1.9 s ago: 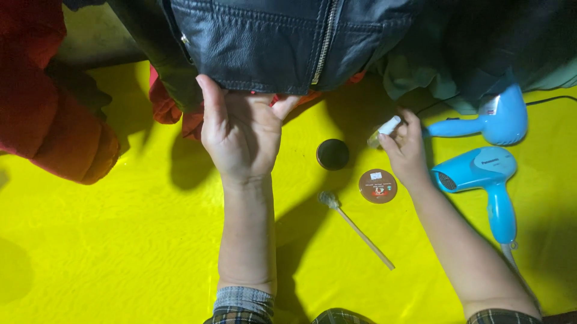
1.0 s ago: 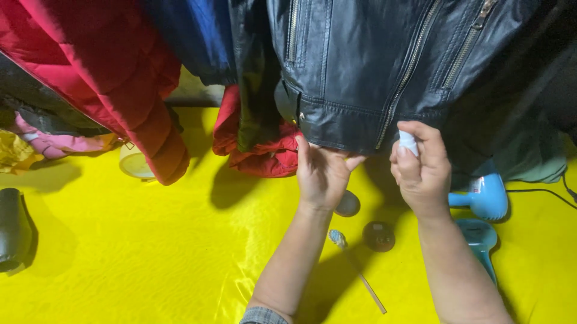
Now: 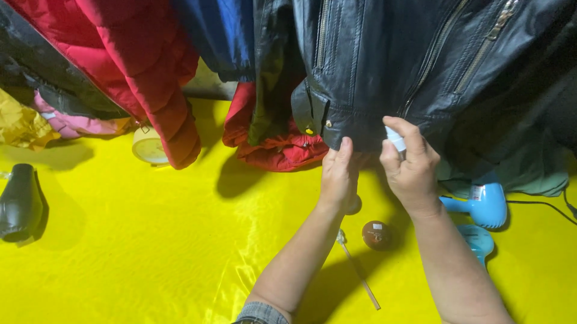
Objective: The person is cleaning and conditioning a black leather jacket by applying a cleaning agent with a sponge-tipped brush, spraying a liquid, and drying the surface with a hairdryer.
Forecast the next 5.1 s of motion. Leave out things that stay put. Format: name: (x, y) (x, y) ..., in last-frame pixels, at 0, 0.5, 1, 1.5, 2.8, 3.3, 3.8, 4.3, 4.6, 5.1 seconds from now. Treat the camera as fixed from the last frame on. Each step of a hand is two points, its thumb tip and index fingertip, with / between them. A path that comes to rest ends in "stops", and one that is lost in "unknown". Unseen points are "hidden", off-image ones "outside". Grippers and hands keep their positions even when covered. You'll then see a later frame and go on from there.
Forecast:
small clear spray bottle: (396, 141) (433, 173) (398, 199) stops
turquoise Panasonic hairdryer: (475, 241) (475, 241) (475, 241) (475, 241) (462, 242) (442, 256) (428, 245) (493, 201) (466, 190) (504, 192)
black leather jacket: (401, 67) (377, 96) (362, 122) (358, 121) (352, 95) (392, 46) outside (413, 31) (420, 38) (423, 49)
left hand: (344, 141)/(360, 124) (329, 139)/(336, 122) (317, 138)/(326, 120) (318, 141)/(319, 122) (309, 140)/(307, 119) (314, 134)/(320, 118) (308, 138)/(317, 118) (314, 140)/(329, 128) (327, 146)/(345, 134) (332, 151)/(346, 138)
right hand: (389, 142)/(385, 124) (427, 174)/(444, 156) (393, 195)/(401, 190) (371, 288)/(379, 265) (462, 269)/(492, 253) (446, 286)/(457, 275) (470, 243)/(480, 239) (456, 237)/(482, 234) (442, 228)/(459, 219) (478, 235)/(486, 210)

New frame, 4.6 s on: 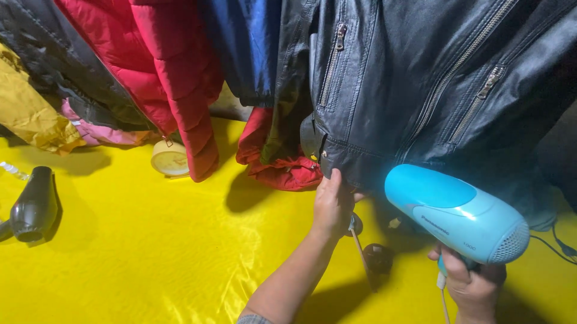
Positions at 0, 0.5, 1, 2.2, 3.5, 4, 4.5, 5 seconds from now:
turquoise Panasonic hairdryer: (457, 214) (489, 217) (458, 217) (459, 216) (516, 237) (506, 265) (471, 290) (457, 279)
black leather jacket: (419, 86) (421, 94) (434, 86) (427, 84) (426, 85) (405, 109) (372, 145) (399, 95)
left hand: (339, 167)/(353, 158) (343, 171)/(354, 161) (354, 178)/(362, 166) (349, 173)/(363, 167) (357, 178)/(373, 169) (335, 165)/(356, 150) (351, 155)/(351, 140) (341, 148)/(340, 137)
right hand: (436, 246)/(451, 239) (465, 250)/(472, 229) (442, 253)/(447, 251) (437, 252)/(456, 245) (492, 261)/(484, 258) (497, 298)/(542, 318) (472, 319)/(487, 314) (424, 298)/(445, 284)

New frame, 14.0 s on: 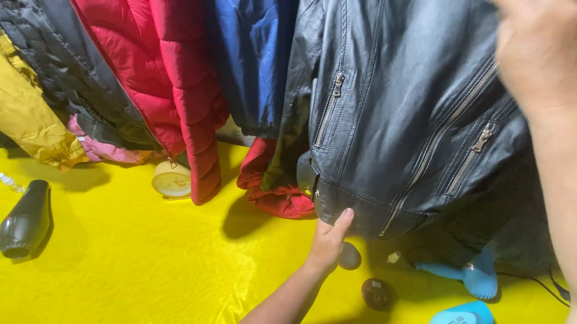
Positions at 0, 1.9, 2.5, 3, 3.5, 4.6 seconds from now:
sponge-tipped wooden brush: hidden hidden (540, 13) (540, 21) (539, 27) outside

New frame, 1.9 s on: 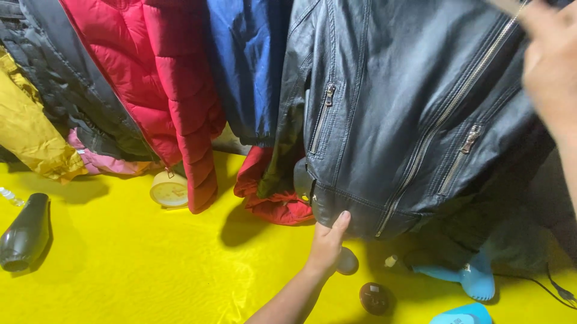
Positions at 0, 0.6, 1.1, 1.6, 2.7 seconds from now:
sponge-tipped wooden brush: hidden (512, 22) (514, 29) (516, 34) (555, 14)

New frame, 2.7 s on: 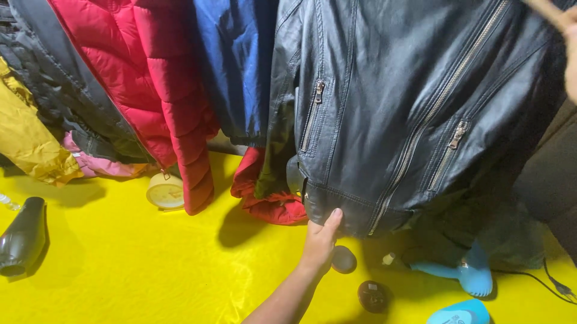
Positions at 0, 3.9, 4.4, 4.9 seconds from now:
sponge-tipped wooden brush: (545, 9) (505, 37) (466, 148) (432, 247)
black leather jacket: (398, 112) (401, 119) (400, 122) (366, 172)
left hand: (338, 207)/(343, 196) (343, 212)/(344, 200) (342, 215)/(347, 199) (328, 194)/(325, 179)
right hand: (538, 50)/(526, 40) (536, 65)/(530, 63) unknown

